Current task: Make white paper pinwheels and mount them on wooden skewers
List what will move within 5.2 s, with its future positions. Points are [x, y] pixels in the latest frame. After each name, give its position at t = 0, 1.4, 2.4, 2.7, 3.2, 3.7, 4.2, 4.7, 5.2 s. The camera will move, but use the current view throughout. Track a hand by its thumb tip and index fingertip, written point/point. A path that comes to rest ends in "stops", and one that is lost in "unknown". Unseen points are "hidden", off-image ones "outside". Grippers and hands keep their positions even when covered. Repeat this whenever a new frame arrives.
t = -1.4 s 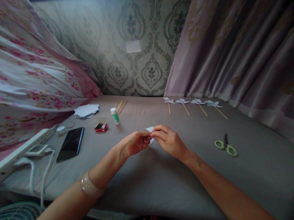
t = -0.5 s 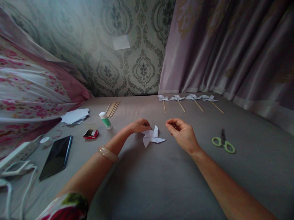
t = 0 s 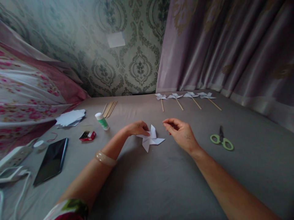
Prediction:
white paper pinwheel: [150, 137] [164, 112] [163, 113] [163, 113] [163, 114] [165, 116] [166, 116] [170, 114] [168, 116]
left hand: [150, 136]/[149, 135] [166, 119]/[166, 116] [167, 120]/[169, 120] [167, 120]/[169, 121] [167, 121]/[169, 121] [168, 122]/[172, 120] [168, 124]/[171, 121] stops
right hand: [163, 124]/[162, 123] [169, 121]/[167, 121] [169, 120]/[167, 121] [169, 121]/[167, 121] [169, 121]/[168, 122] [169, 122]/[168, 123] [168, 122]/[167, 123] [168, 121]/[174, 110] [166, 122]/[166, 121]

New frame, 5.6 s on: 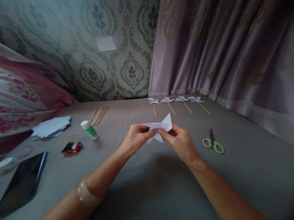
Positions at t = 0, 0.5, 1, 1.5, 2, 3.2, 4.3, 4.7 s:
white paper pinwheel: [159, 127] [159, 128] [158, 128] [157, 130] [159, 129] [159, 130] [185, 126] [163, 126]
left hand: [161, 130]/[162, 129] [160, 131]/[160, 129] [160, 132]/[159, 129] [158, 133]/[155, 134] [160, 132]/[159, 129] [159, 130]/[157, 128] [151, 121]/[155, 129] [162, 130]/[160, 128]
right hand: [159, 130]/[158, 128] [158, 130]/[157, 129] [158, 131]/[157, 129] [157, 132]/[156, 131] [158, 129]/[158, 128] [161, 128]/[160, 126] [179, 122]/[170, 126] [161, 128]/[159, 129]

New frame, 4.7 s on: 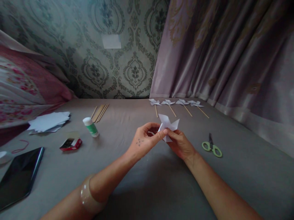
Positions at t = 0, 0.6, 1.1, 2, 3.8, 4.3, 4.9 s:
white paper pinwheel: [168, 126] [163, 129] [163, 131] [163, 129] [165, 133] [167, 131] [168, 133]
wooden skewer: hidden hidden hidden hidden hidden [119, 113] [131, 155]
left hand: [168, 131]/[164, 129] [163, 135]/[160, 133] [163, 135]/[160, 133] [163, 134]/[160, 132] [109, 113]/[107, 113] [118, 117]/[117, 116] [138, 147]/[132, 147]
right hand: [166, 129]/[163, 130] [161, 133]/[159, 131] [161, 133]/[158, 133] [163, 131]/[162, 129] [166, 133]/[163, 132] [169, 132]/[165, 132] [170, 133]/[166, 131]

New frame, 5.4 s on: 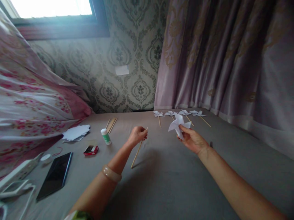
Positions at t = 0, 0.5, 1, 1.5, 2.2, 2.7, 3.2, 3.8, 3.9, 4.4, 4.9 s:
white paper pinwheel: [179, 125] [166, 109] [158, 109] [157, 112] [158, 113] [158, 114] [155, 113] [150, 109] [150, 109] [150, 111] [151, 114]
wooden skewer: [140, 147] [137, 127] [136, 126] [144, 111] [148, 111] [149, 111] [148, 111] [143, 122] [142, 124] [138, 131] [147, 128]
left hand: [147, 132]/[148, 135] [144, 107]/[146, 108] [142, 107]/[144, 106] [146, 108]/[148, 109] [150, 109]/[152, 111] [150, 109]/[152, 111] [149, 109]/[151, 110] [147, 114]/[148, 114] [148, 115]/[147, 116] [146, 112]/[148, 114] [151, 117]/[151, 115]
right hand: [179, 126]/[180, 125] [165, 108]/[166, 113] [156, 106]/[157, 112] [157, 107]/[157, 112] [155, 109]/[156, 114] [155, 109]/[157, 113] [153, 111]/[154, 110] [150, 110]/[151, 109] [149, 110]/[151, 110] [149, 110]/[150, 112] [149, 114]/[149, 115]

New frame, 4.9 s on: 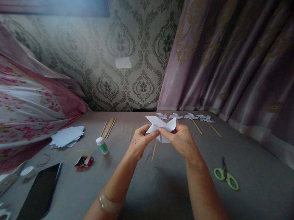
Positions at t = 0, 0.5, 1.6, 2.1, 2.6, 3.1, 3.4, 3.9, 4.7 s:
white paper pinwheel: [160, 127] [160, 128] [160, 128] [160, 128] [160, 128] [159, 129] [160, 130] [161, 131] [184, 119]
wooden skewer: [155, 147] [155, 146] [156, 145] [156, 145] [156, 147] [156, 146] [156, 146] [156, 146] [170, 133]
left hand: [160, 132]/[160, 128] [160, 131]/[160, 129] [161, 132]/[161, 131] [161, 131]/[162, 130] [161, 133]/[161, 129] [161, 133]/[160, 132] [161, 134]/[161, 132] [161, 136]/[162, 133] [166, 143]/[166, 141]
right hand: [158, 128]/[158, 128] [158, 129]/[157, 128] [159, 129]/[159, 128] [160, 129]/[160, 128] [159, 130]/[158, 128] [158, 131]/[159, 130] [159, 132]/[160, 132] [160, 132]/[164, 136] [185, 119]/[184, 118]

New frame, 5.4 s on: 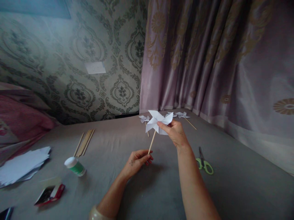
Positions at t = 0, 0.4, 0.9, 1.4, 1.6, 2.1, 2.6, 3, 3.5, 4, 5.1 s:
white paper pinwheel: [158, 122] [155, 123] [152, 122] [147, 118] [140, 116] [137, 116] [141, 117] [144, 117] [148, 119] stops
wooden skewer: [153, 141] [152, 144] [150, 142] [146, 138] [141, 135] [138, 134] [140, 134] [142, 134] stops
small metal thumbtack: hidden hidden hidden [147, 118] [140, 116] [137, 116] [141, 117] [144, 118] [148, 119] stops
left hand: [152, 155]/[154, 153] [153, 158]/[155, 157] [152, 156]/[153, 154] [148, 151]/[148, 152] [143, 148]/[143, 148] [140, 147]/[141, 148] [141, 148]/[143, 147] stops
right hand: [157, 123]/[157, 121] [153, 124]/[153, 123] [150, 124]/[150, 123] [153, 120]/[152, 117] [154, 122]/[153, 117] [145, 143]/[137, 139] [152, 146]/[144, 141] [157, 124]/[157, 112] [155, 149]/[148, 150] [148, 153]/[141, 154] [158, 146]/[153, 149]

